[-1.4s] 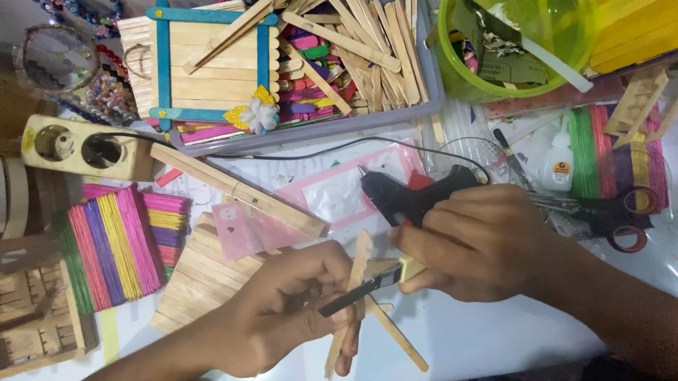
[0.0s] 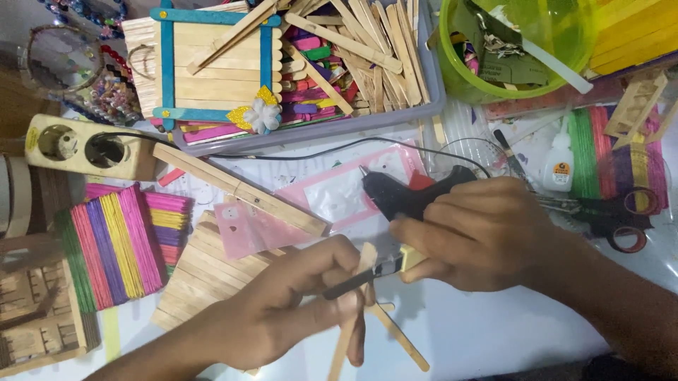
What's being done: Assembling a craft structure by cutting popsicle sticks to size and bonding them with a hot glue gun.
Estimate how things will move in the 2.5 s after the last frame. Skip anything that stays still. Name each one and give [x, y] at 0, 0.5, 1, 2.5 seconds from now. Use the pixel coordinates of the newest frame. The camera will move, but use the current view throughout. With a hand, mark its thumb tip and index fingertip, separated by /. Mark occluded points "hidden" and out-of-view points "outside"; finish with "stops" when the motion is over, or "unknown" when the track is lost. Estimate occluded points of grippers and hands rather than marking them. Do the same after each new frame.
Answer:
yellow utility knife: [403, 261] [405, 261] [420, 202] [492, 240]
plain wooden popsicle stick: [352, 312] [349, 316] [332, 223] [245, 44]
left hand: [358, 296]/[358, 306] [356, 298]/[347, 313] [311, 230]/[328, 251] [405, 78]/[412, 86]
right hand: [408, 280]/[399, 227] [407, 279]/[401, 223] [421, 224]/[414, 182] [492, 255]/[484, 222]

